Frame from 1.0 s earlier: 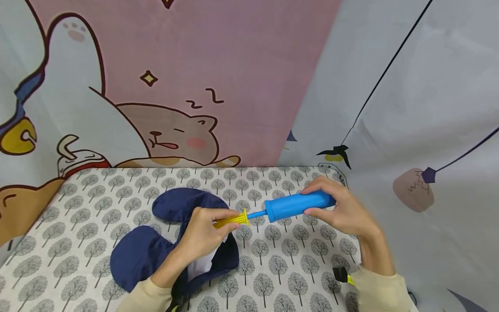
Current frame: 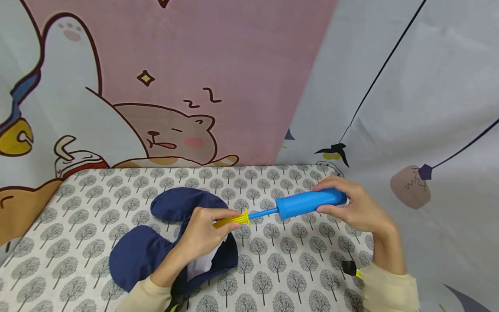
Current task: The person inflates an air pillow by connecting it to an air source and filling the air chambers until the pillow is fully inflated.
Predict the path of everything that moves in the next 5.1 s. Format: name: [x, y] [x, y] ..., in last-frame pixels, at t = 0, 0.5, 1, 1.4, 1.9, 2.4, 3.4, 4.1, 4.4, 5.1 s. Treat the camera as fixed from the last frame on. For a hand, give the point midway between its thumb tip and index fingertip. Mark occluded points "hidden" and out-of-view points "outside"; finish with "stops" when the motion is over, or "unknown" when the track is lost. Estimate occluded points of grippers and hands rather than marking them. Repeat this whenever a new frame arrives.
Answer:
blue hand air pump with yellow nozzle: [292, 206] [284, 206] [270, 212] [282, 208] [282, 206] [271, 212] [290, 205] [274, 213] [281, 208] [284, 207]
right hand: [321, 202] [311, 203] [291, 212] [307, 206] [307, 203] [290, 212] [318, 200] [295, 211] [306, 205] [309, 203]

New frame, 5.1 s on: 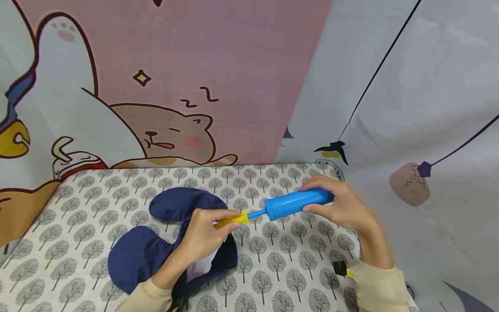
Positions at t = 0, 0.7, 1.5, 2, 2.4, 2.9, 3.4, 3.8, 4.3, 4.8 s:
blue hand air pump with yellow nozzle: [282, 206] [276, 210] [274, 210] [284, 207] [292, 204] [275, 210] [278, 208] [295, 203] [281, 207] [275, 211]
right hand: [308, 202] [299, 207] [296, 209] [311, 202] [323, 199] [298, 208] [303, 205] [327, 198] [306, 205] [297, 210]

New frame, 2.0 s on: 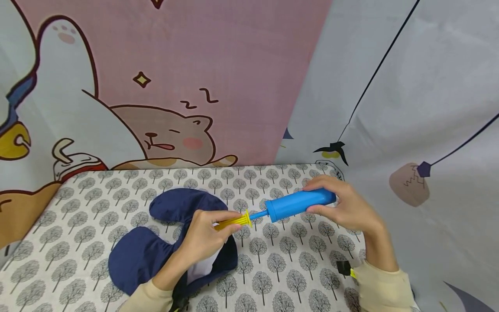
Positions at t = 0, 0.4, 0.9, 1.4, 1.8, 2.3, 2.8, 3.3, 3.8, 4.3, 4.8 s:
blue hand air pump with yellow nozzle: [284, 207] [292, 205] [275, 210] [278, 209] [294, 203] [281, 207] [274, 211] [292, 204] [279, 208] [275, 213] [288, 205]
right hand: [311, 202] [323, 199] [298, 209] [303, 205] [326, 199] [306, 205] [297, 210] [324, 199] [303, 205] [296, 211] [319, 199]

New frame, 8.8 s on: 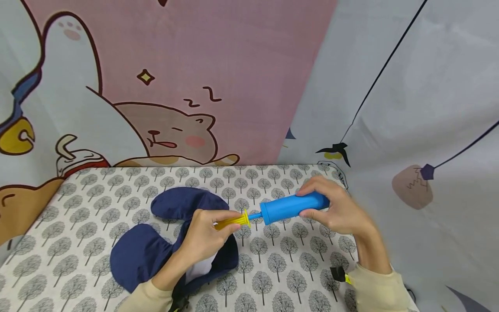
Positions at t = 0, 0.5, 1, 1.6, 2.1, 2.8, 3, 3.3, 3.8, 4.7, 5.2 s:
blue hand air pump with yellow nozzle: [279, 209] [274, 214] [287, 206] [271, 213] [283, 207] [291, 203] [283, 205] [274, 209] [287, 205] [283, 208] [275, 212]
right hand: [304, 207] [295, 213] [315, 202] [292, 213] [309, 203] [322, 198] [311, 200] [297, 206] [315, 201] [309, 205] [296, 210]

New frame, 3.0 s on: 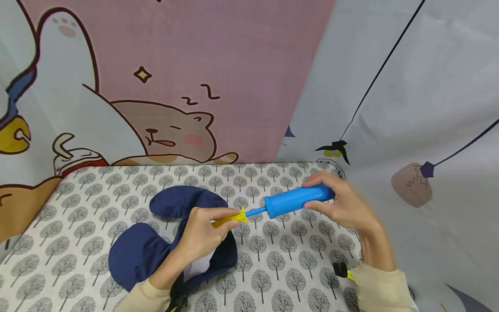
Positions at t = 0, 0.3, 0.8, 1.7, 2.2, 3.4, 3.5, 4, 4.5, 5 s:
blue hand air pump with yellow nozzle: [282, 204] [273, 208] [286, 204] [282, 206] [274, 211] [279, 207] [277, 209] [281, 209] [295, 201] [281, 207]
right hand: [310, 199] [296, 205] [315, 200] [309, 204] [295, 209] [305, 205] [302, 207] [306, 205] [328, 195] [306, 203]

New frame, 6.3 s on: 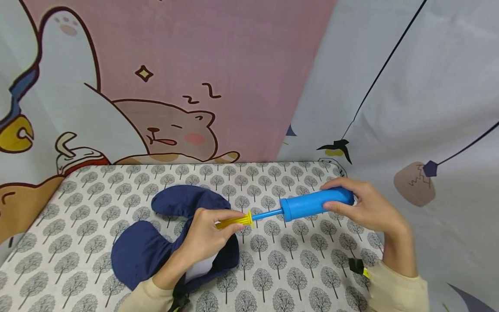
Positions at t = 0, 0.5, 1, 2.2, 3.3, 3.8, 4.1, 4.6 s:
blue hand air pump with yellow nozzle: [295, 207] [282, 210] [276, 213] [274, 211] [274, 214] [270, 216] [267, 217] [262, 218]
right hand: [328, 200] [308, 204] [300, 210] [296, 209] [294, 213] [289, 215] [283, 217] [268, 219]

